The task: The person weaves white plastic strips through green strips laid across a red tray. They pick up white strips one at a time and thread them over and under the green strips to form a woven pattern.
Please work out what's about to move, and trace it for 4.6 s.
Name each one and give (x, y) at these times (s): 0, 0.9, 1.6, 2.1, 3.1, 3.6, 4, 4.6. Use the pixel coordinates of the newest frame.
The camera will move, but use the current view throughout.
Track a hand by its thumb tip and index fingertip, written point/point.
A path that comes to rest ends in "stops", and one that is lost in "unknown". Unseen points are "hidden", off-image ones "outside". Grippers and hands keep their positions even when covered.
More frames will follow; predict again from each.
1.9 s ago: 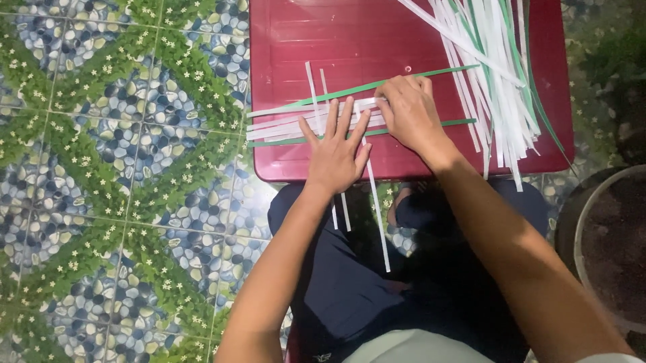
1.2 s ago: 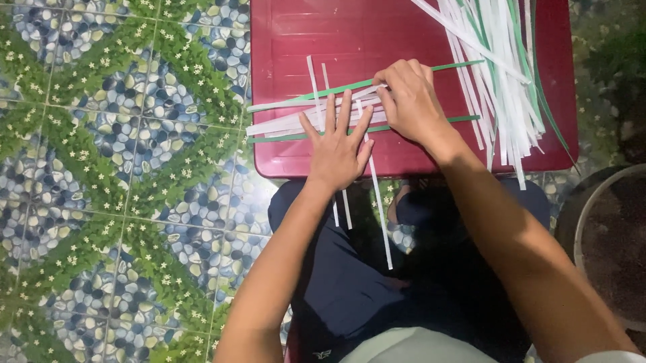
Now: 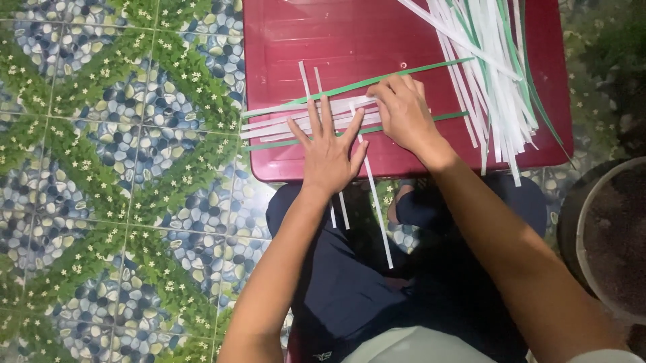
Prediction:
left hand: (367, 142)/(363, 110) (356, 129)/(350, 95) (329, 128)/(312, 98) (327, 127)/(323, 98) stops
right hand: (380, 100)/(370, 96) (381, 100)/(371, 96) (382, 100)/(372, 95) (382, 93)/(373, 91) (393, 117)/(392, 107) (373, 199)/(378, 183) (374, 203)/(376, 187) (376, 207)/(375, 187)

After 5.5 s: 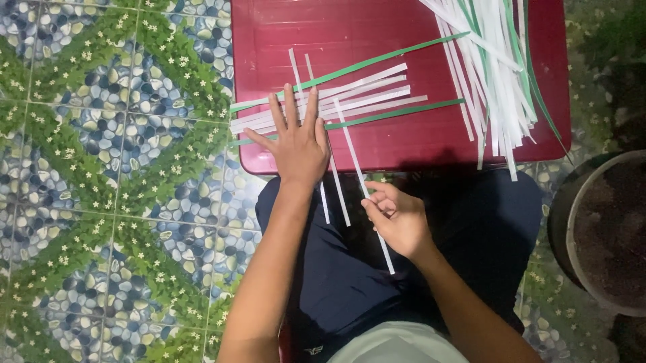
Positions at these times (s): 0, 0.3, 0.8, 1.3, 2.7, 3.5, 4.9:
white plastic strip: (321, 95) (321, 95) (321, 95) (321, 95) (321, 95) (321, 95) (303, 100)
left hand: (317, 120)/(316, 89) (318, 120)/(319, 86) (351, 133)/(356, 105) (346, 137)/(349, 114) (339, 135)/(345, 119) stops
right hand: (367, 205)/(368, 185) (366, 205)/(366, 185) (366, 205)/(367, 186) (379, 168)/(395, 180) (407, 81)/(400, 89) (392, 83)/(392, 80) (393, 74)/(386, 73)

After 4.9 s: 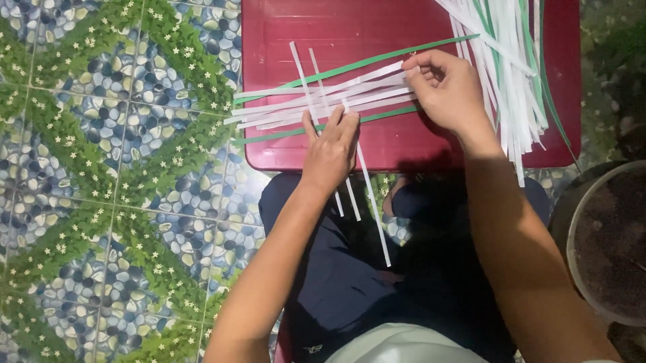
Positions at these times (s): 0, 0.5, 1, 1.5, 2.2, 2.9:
left hand: (346, 134)/(355, 118) (348, 135)/(357, 116) (347, 133)/(357, 117) (348, 132)/(357, 113) (345, 128)/(343, 101) (340, 112)/(321, 77)
right hand: (410, 72)/(403, 70) (391, 70)/(398, 56) (365, 81)/(351, 86) (360, 87)/(352, 91) (355, 140)/(348, 92) (357, 139)/(346, 85)

